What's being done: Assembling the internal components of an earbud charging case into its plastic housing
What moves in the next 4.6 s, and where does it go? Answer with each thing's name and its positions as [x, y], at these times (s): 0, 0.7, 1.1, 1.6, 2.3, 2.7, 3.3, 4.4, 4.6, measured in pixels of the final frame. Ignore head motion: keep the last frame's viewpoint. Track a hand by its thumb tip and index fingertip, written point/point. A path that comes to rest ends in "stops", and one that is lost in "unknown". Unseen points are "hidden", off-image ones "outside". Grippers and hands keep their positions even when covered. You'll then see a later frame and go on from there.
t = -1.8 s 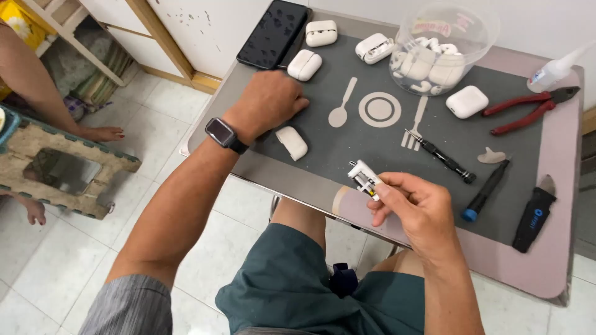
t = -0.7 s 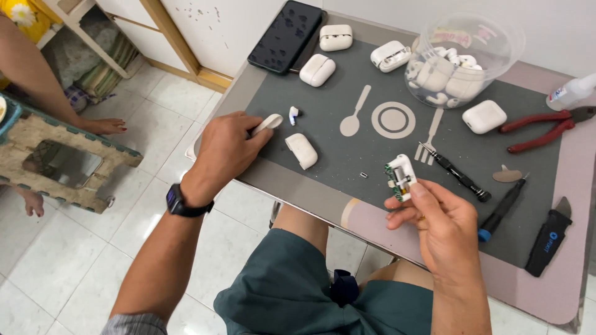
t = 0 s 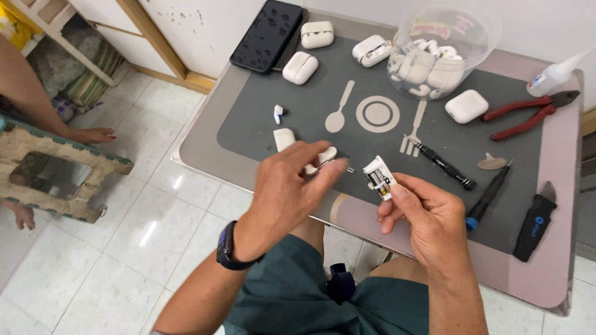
charging case inner assembly with circuit board: [379, 178] [385, 193] [397, 188] [423, 187] [417, 188] [419, 186] [417, 194] stops
white charging case lid: [322, 158] [326, 165] [326, 165] [330, 160] [347, 169] [398, 186] [408, 190] stops
left hand: [342, 164]/[332, 151] [384, 207]/[389, 197] [390, 217]/[392, 207] [329, 180]/[331, 157] [344, 174]/[348, 149] [399, 193]/[404, 172] [413, 187]/[416, 178] [408, 186]/[403, 154] [409, 187]/[406, 155]
right hand: [395, 187]/[384, 175] [405, 193]/[397, 179] [400, 202]/[396, 180] [423, 199]/[433, 175] [419, 201]/[426, 178] [418, 200]/[429, 175] [412, 206]/[419, 193] [415, 199]/[427, 181] [415, 200]/[428, 178]

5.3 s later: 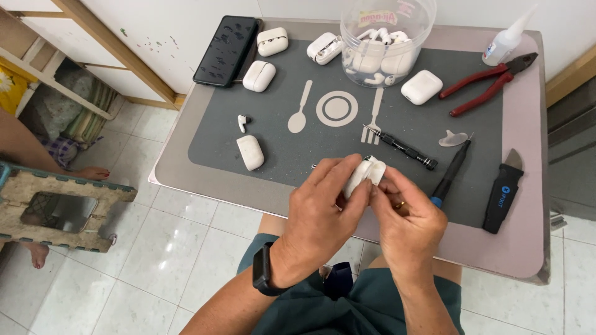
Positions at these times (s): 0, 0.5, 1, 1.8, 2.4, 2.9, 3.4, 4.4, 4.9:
charging case inner assembly with circuit board: [374, 173] [373, 174] [377, 172] [377, 173] [351, 190] [342, 178] [345, 190] stops
white charging case lid: [358, 178] [360, 175] [366, 175] [364, 176] [363, 191] [344, 160] [344, 171] [334, 176] [331, 175]
left hand: [362, 182]/[361, 162] [373, 185]/[366, 158] [382, 191]/[365, 158] [375, 190]/[364, 164] [368, 185]/[371, 145] [342, 156]/[336, 151] [343, 181]/[340, 157] [334, 188]/[332, 163] [331, 188]/[332, 157]
right hand: [370, 188]/[386, 166] [371, 183]/[381, 167] [368, 182]/[377, 165] [373, 182]/[380, 166] [356, 195]/[360, 175] [357, 182]/[359, 167] [352, 184]/[352, 178] [348, 191]/[348, 189] [341, 189]/[342, 187]

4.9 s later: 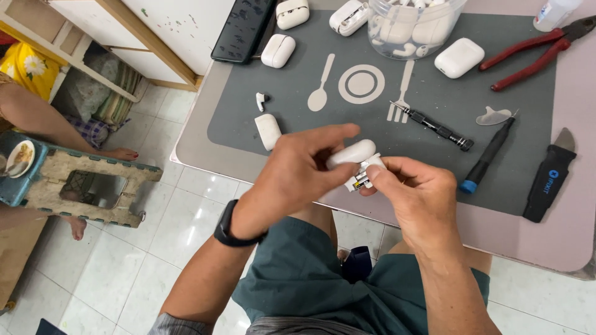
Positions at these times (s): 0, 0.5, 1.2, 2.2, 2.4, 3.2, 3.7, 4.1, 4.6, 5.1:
charging case inner assembly with circuit board: [365, 174] [362, 175] [365, 171] [364, 175] [365, 175] [366, 176] [363, 179] [363, 185] stops
white charging case lid: [352, 154] [352, 156] [352, 152] [353, 159] [352, 158] [353, 160] [350, 164] [353, 167] [365, 170] [363, 168]
left hand: [352, 168]/[354, 134] [356, 173]/[367, 144] [351, 167]/[356, 133] [340, 182]/[353, 139] [343, 182]/[355, 144] [349, 185]/[352, 162] [344, 185]/[353, 156] [342, 186]/[352, 152] [344, 185]/[357, 158] [348, 185]/[354, 155]
right hand: [363, 169]/[363, 167] [363, 169]/[362, 169] [365, 166]/[362, 165] [366, 169]/[364, 166] [365, 171]/[363, 167] [365, 173]/[364, 169] [364, 178]/[363, 174] [364, 183]/[366, 178] stops

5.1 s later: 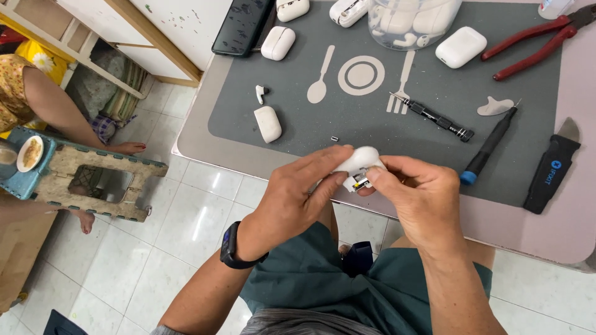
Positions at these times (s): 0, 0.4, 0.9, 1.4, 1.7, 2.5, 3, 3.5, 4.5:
white charging case lid: [359, 159] [349, 158] [346, 160] [346, 157] [347, 154] [343, 153] [350, 152] [355, 156] [347, 152]
left hand: [344, 176]/[350, 146] [347, 177]/[338, 147] [350, 176]/[344, 157] [352, 171]/[344, 160] [350, 169]/[342, 154] [344, 169]/[337, 153] [342, 169]/[345, 154] [337, 163]/[348, 151] [343, 168]/[344, 146]
right hand: [365, 172]/[370, 161] [363, 173]/[367, 166] [362, 174]/[363, 170] [361, 171]/[362, 167] [363, 167]/[362, 163] [358, 168]/[357, 166] [364, 162]/[365, 162] [364, 165]/[367, 162] [360, 168]/[362, 162]

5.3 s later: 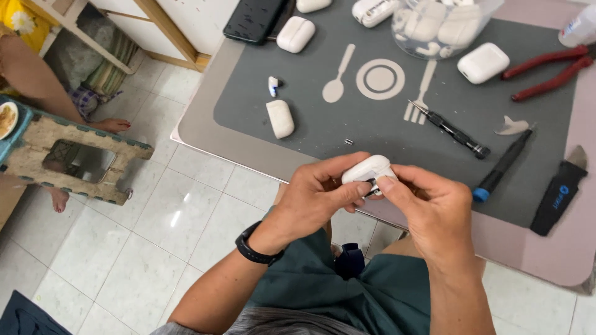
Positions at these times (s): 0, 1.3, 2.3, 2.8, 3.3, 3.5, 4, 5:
charging case inner assembly with circuit board: [374, 184] [224, 175] [231, 130] [279, 124] [294, 117] [300, 119] [313, 122] [308, 115]
white charging case lid: [365, 168] [211, 169] [219, 122] [272, 112] [285, 106] [291, 107] [302, 112] [296, 108]
hollow white case outer shell: [280, 118] [280, 118] [326, 123] [374, 129] stops
tiny metal port ring: [349, 141] [349, 141] [349, 141] [349, 141] [341, 138] [338, 137] [330, 134] hidden
left hand: [368, 190]/[367, 153] [212, 183]/[224, 164] [220, 134]/[229, 116] [265, 125]/[280, 109] [278, 122]/[288, 104] [283, 123]/[292, 102] [299, 126]/[298, 106] [294, 120]/[290, 99]

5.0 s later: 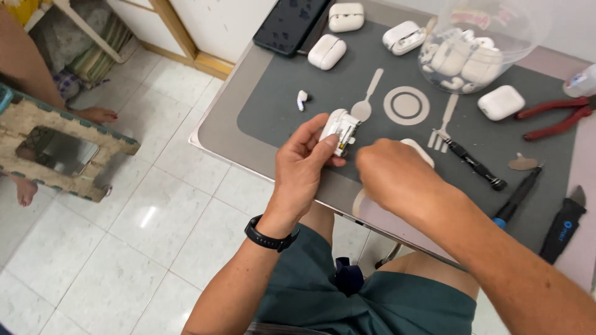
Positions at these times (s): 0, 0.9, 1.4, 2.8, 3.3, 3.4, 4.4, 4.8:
charging case inner assembly with circuit board: [344, 134] [351, 139] [353, 138] [354, 144] [357, 148] [356, 148] [354, 168] [357, 166]
white charging case lid: [332, 126] [339, 130] [339, 131] [345, 132] [350, 134] [349, 135] [352, 153] [357, 151]
left hand: [332, 138]/[325, 115] [344, 145]/[331, 117] [342, 147]/[326, 122] [346, 145]/[343, 126] [344, 148]/[350, 134] [347, 149]/[348, 132] [347, 165]/[347, 151] [350, 162]/[349, 150]
right hand: [374, 169]/[373, 182] [369, 149]/[364, 145] [368, 153]/[363, 146] [363, 151]/[367, 143] [366, 154]/[368, 150] [367, 156]/[369, 154] [389, 170]/[377, 185] [393, 169]/[380, 185]

